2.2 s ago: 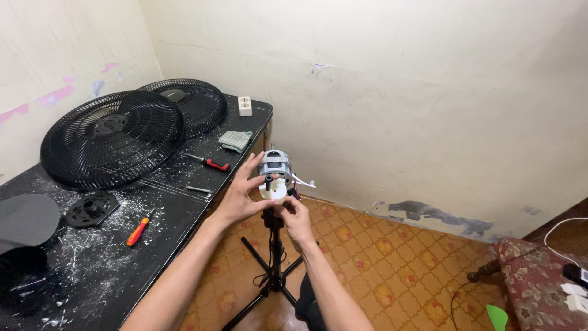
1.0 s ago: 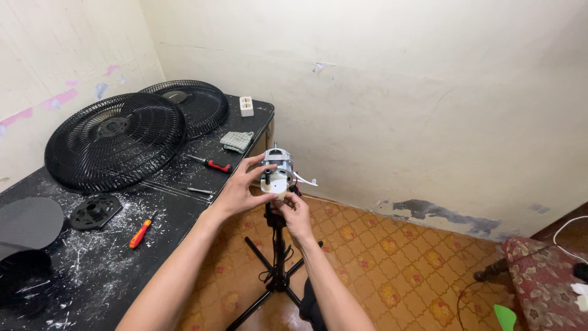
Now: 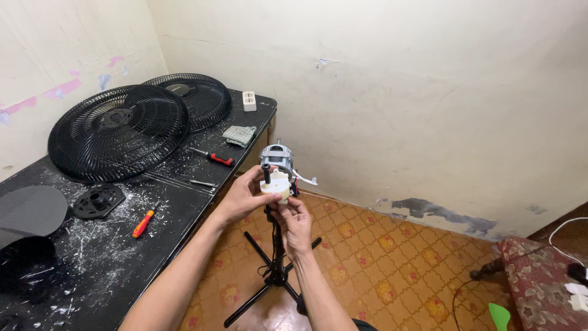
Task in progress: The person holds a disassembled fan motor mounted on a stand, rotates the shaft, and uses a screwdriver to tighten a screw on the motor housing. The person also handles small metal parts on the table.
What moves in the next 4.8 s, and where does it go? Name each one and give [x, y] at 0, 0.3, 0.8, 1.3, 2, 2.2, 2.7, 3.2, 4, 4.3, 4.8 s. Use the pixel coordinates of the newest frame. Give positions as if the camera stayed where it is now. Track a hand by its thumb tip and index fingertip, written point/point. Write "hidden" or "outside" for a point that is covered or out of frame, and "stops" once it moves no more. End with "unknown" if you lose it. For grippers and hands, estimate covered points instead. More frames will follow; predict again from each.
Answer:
white plastic gearbox with black knob: [276, 186] [275, 185] [273, 180] [260, 177] [265, 185] [270, 189] [276, 184] stops
left hand: [278, 197]/[277, 170] [278, 197]/[277, 170] [276, 192]/[274, 164] [262, 189]/[264, 161] [264, 198]/[266, 171] [269, 203]/[273, 176] [276, 199]/[277, 171] [275, 196]/[267, 155] [281, 196]/[276, 148] [280, 194]/[275, 144] [280, 197]/[271, 139]
right hand: [283, 206]/[284, 199] [281, 205]/[283, 201] [284, 206]/[291, 192] [278, 176]/[291, 134] [283, 175]/[285, 142] [283, 173]/[286, 142] [280, 172]/[283, 141] [281, 177]/[285, 144] [285, 174]/[294, 140] [304, 196]/[300, 199] [285, 204]/[283, 198]

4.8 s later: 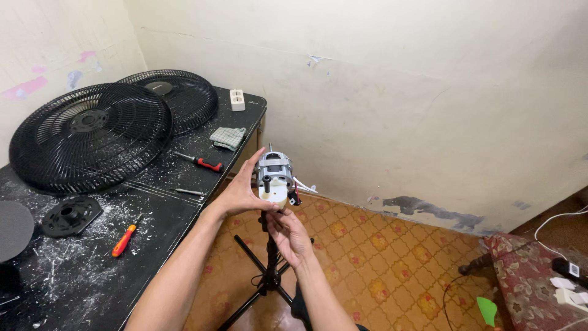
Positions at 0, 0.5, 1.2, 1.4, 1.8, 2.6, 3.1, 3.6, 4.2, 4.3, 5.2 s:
right hand: [280, 215]/[277, 208] [286, 215]/[284, 209] [290, 212]/[284, 209] [290, 209]/[283, 206] [291, 206]/[292, 203] [281, 209]/[282, 206] [282, 209]/[283, 201] [284, 206]/[282, 202] [286, 197]/[280, 199] [286, 196]/[280, 198] [289, 202]/[281, 200]

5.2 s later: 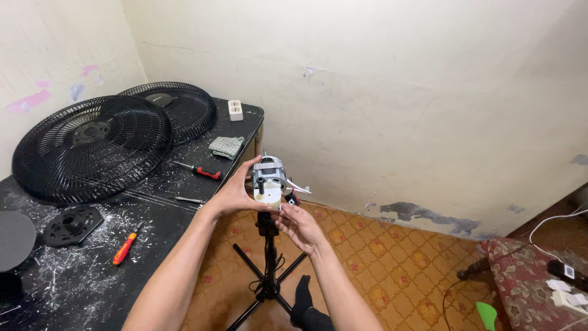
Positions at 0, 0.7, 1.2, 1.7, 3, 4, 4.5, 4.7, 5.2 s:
white plastic gearbox with black knob: [268, 193] [266, 194] [266, 205] [266, 210] [275, 208] [265, 208] [243, 215] [242, 215] [254, 197]
left hand: [268, 211]/[260, 155] [266, 210]/[259, 166] [266, 222]/[264, 193] [270, 226]/[266, 198] [275, 227]/[277, 201] [265, 222]/[253, 197] [238, 226]/[242, 202] [236, 226]/[241, 203] [250, 208]/[253, 186]
right hand: [286, 207]/[278, 205] [274, 214]/[277, 197] [272, 220]/[276, 208] [280, 228]/[281, 216] [286, 229]/[283, 222] [270, 225]/[278, 200] [280, 194]/[291, 174] [262, 188]/[270, 157] [269, 178]/[267, 162]

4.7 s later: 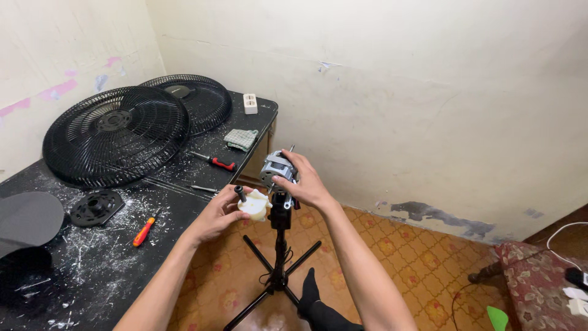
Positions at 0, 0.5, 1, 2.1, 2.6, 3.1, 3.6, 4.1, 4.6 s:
white plastic gearbox with black knob: [254, 204] [266, 187] [272, 187] [279, 190] stops
left hand: [248, 214]/[253, 193] [262, 198]/[266, 177] [272, 201]/[270, 163] [279, 207]/[280, 158] stops
right hand: [274, 179]/[283, 149] [281, 170]/[280, 154] [279, 184]/[283, 155] [305, 222]/[302, 220] [292, 215]/[291, 206] [292, 215]/[288, 207] [290, 214]/[286, 205] stops

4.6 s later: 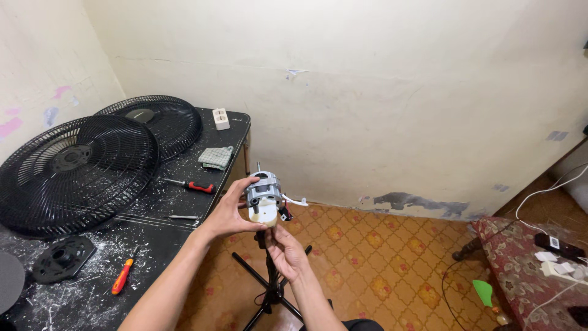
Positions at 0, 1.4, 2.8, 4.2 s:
left hand: [264, 228]/[258, 178] [263, 229]/[258, 178] [264, 228]/[258, 179] [270, 222]/[241, 175]
right hand: [277, 229]/[269, 221] [272, 220]/[272, 231] [271, 214]/[268, 231] [270, 190]/[277, 166]

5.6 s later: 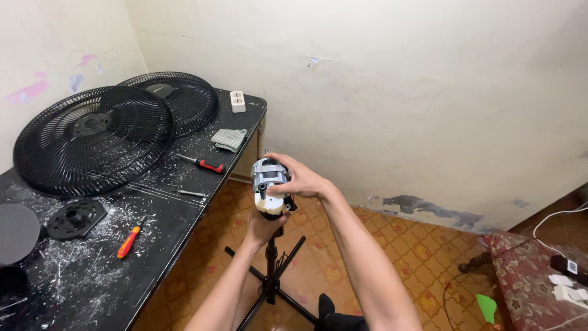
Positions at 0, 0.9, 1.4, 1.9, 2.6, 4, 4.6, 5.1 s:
white plastic gearbox with black knob: [268, 200] [260, 208] stops
silver fan motor: [269, 173] [263, 181] [260, 186] stops
left hand: [288, 216]/[278, 205] [276, 231]/[235, 190] [248, 230]/[221, 197] [103, 294]/[103, 294] outside outside outside outside
right hand: [270, 194]/[266, 157] [265, 203]/[266, 159] [282, 186]/[292, 163] [212, 278]/[215, 276] [67, 329]/[55, 314] [75, 330]/[71, 316] stops

